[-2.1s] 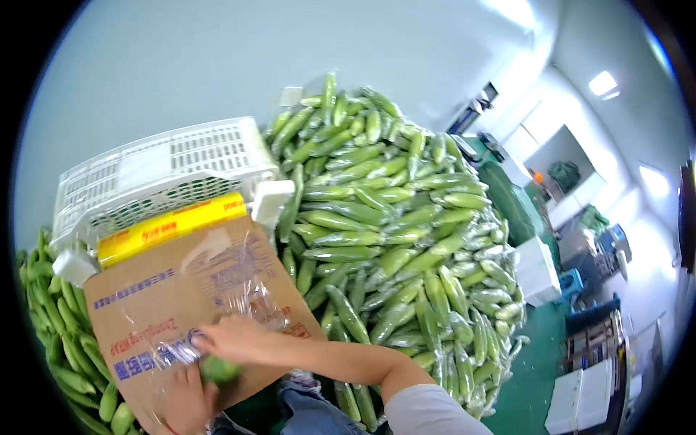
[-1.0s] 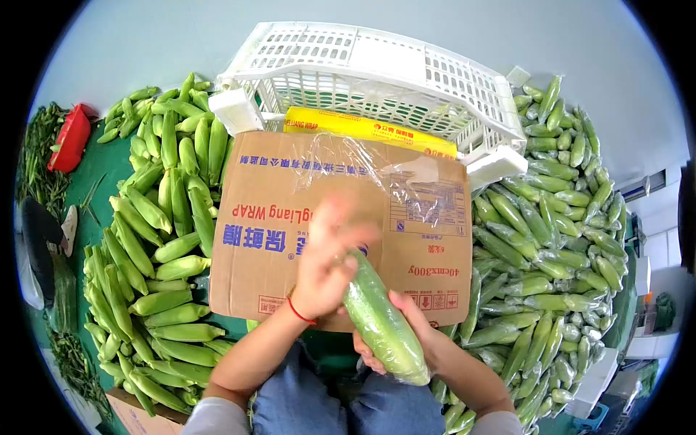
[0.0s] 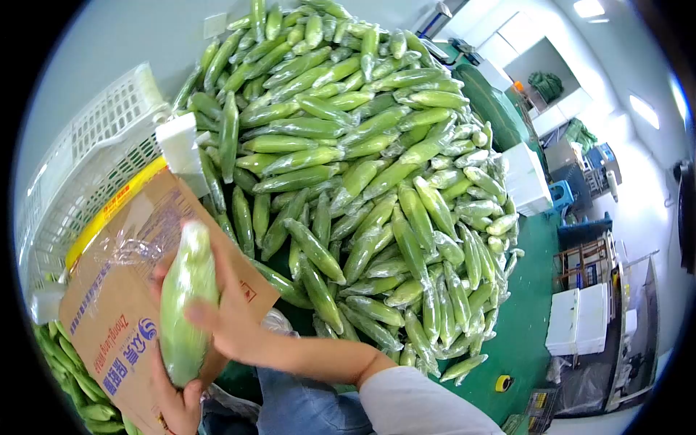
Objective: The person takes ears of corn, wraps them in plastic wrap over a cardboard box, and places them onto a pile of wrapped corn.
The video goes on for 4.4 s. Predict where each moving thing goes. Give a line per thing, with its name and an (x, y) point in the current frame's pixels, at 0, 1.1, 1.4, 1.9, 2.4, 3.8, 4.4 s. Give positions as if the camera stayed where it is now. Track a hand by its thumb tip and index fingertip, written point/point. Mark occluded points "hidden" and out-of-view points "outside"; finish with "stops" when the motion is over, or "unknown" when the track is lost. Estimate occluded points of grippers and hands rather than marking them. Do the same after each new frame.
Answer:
ear of corn in green husk: hidden (194, 432) (194, 432) (216, 413) (117, 412) (127, 337) (203, 350)
left hand: (196, 376)/(153, 338) (86, 313)/(73, 298) (109, 391)/(107, 390) (227, 417)/(213, 418) (136, 432)/(104, 418) (112, 297)/(86, 268) (106, 331)/(86, 305)
right hand: (180, 306)/(185, 235) (144, 246)/(135, 231) (205, 271)/(207, 274) (238, 327)/(238, 324) (231, 339)/(231, 333) (139, 346)/(121, 323) (189, 360)/(203, 353)

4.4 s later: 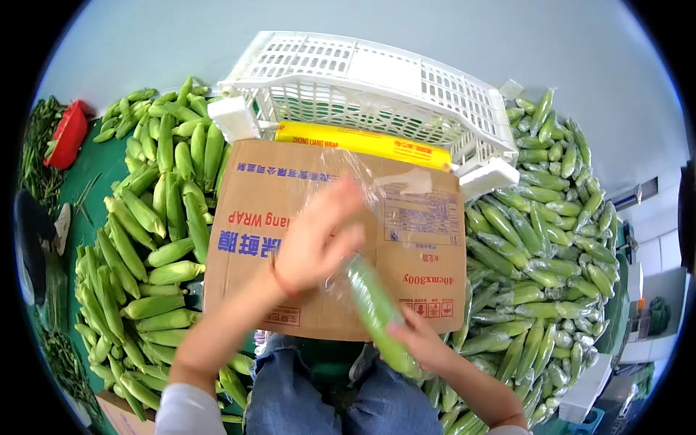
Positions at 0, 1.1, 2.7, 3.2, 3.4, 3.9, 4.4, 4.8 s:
ear of corn in green husk: (380, 315) (552, 349) hidden hidden hidden hidden hidden hidden
plastic-wrapped ear of corn: hidden hidden (578, 369) (578, 369) (571, 372) (551, 381) outside hidden
left hand: (356, 235)/(362, 199) (459, 367)/(484, 301) unknown
right hand: (388, 320)/(379, 318) (627, 364)/(630, 314) unknown

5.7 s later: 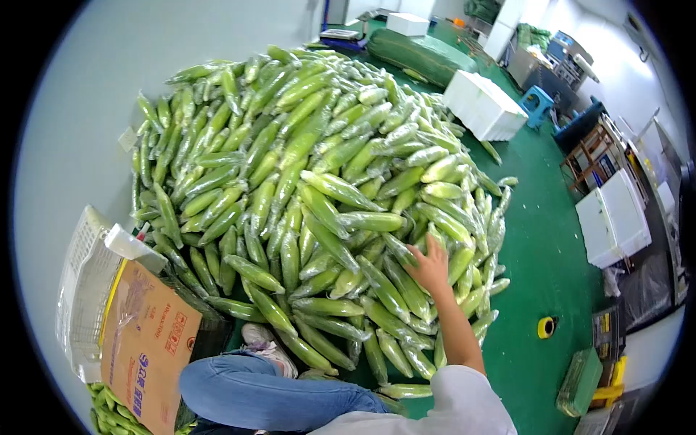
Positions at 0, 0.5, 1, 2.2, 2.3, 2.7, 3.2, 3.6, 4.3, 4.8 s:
plastic-wrapped ear of corn: (371, 222) (331, 238) (331, 309) hidden hidden hidden hidden hidden hidden hidden
left hand: (141, 416)/(134, 408) outside outside outside outside outside (155, 426)/(149, 418) (154, 417)/(146, 410) (128, 401)/(125, 400) outside
right hand: (405, 269)/(408, 243) (338, 258)/(345, 227) (350, 328)/(351, 305) (269, 348)/(271, 351) (264, 349)/(266, 354) (263, 351)/(268, 353) (277, 356)/(270, 352) (264, 360)/(262, 360) (150, 306)/(151, 304) (192, 349)/(195, 348)

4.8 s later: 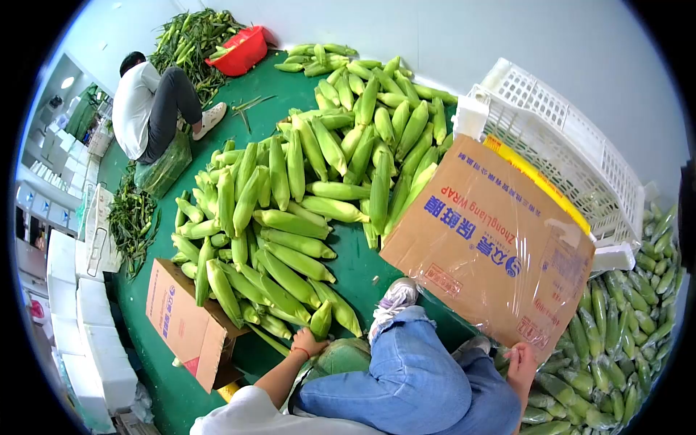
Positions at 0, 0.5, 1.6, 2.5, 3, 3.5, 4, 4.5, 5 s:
ear of corn in green husk: (321, 320) (512, 297) (511, 288) (539, 324) (521, 304) (573, 348) hidden hidden hidden
left hand: (330, 338)/(311, 326) (472, 317)/(504, 288) (507, 278)/(515, 238) (570, 255)/(575, 231) (510, 233)/(508, 228) (521, 364)/(546, 347) (484, 242)/(500, 215) (488, 212)/(494, 202) (509, 181)/(511, 181)
right hand: (516, 349)/(514, 350) (518, 356)/(517, 357) (517, 286)/(529, 273) (538, 306)/(515, 321) (540, 347)/(571, 322) (584, 363)/(586, 347) (560, 379)/(563, 370) (562, 283)/(560, 283) (572, 282)/(570, 281)

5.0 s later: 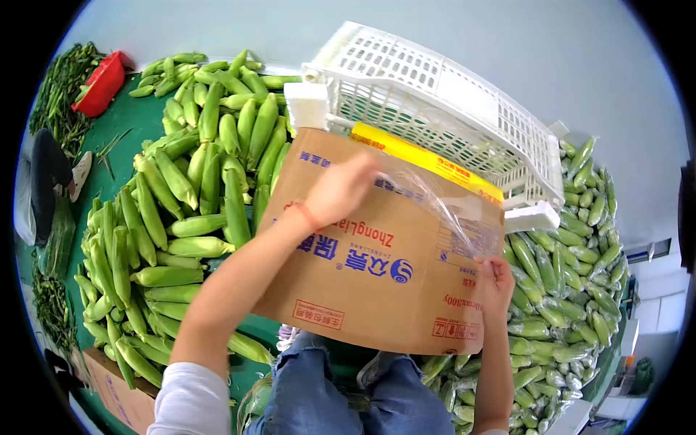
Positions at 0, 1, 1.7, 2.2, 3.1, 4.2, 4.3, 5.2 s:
ear of corn in green husk: (249, 348) (236, 342) (390, 276) (402, 298) (370, 361) (420, 332) (451, 327) hidden
yellow roll of plastic wrap: (428, 161) (416, 153) stops
left hand: (368, 176)/(371, 175) (234, 347)/(239, 337) (351, 313)/(360, 295) (392, 292)/(387, 268) (396, 205)/(406, 174) (329, 278)/(347, 276) (338, 294)/(343, 270) (362, 171)/(371, 157)
right hand: (484, 263)/(482, 261) (428, 352)/(426, 350) (414, 292)/(433, 269) (412, 288)/(426, 286) (397, 375)/(400, 338) (549, 347)/(528, 338) (558, 335)/(554, 303) (461, 220)/(466, 208)

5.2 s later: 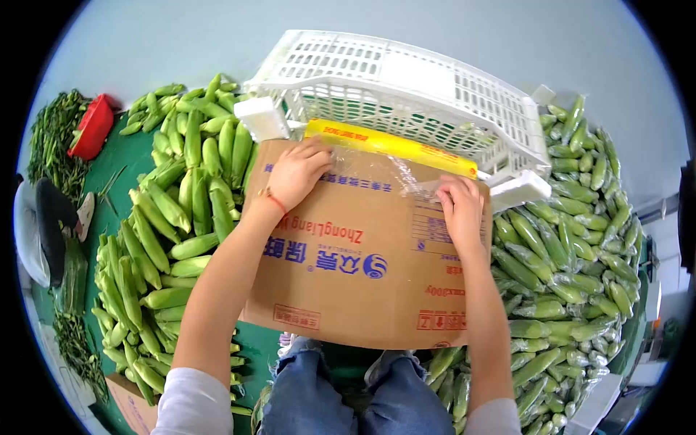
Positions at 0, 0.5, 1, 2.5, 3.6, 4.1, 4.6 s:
ear of corn in green husk: (169, 298) (169, 298) (169, 288) (377, 282) (409, 333) (391, 301) (509, 319)
left hand: (323, 172)/(329, 156) (255, 343)/(254, 334) (163, 285)/(154, 295) (356, 283)/(351, 260) (392, 280)/(410, 252) (302, 244)/(319, 238) (415, 356)/(425, 313)
right hand: (437, 204)/(441, 191) (445, 335)/(445, 336) (444, 328)/(443, 329) (395, 266)/(410, 272) (411, 308)/(383, 323) (420, 322)/(422, 295) (515, 326)/(521, 277)

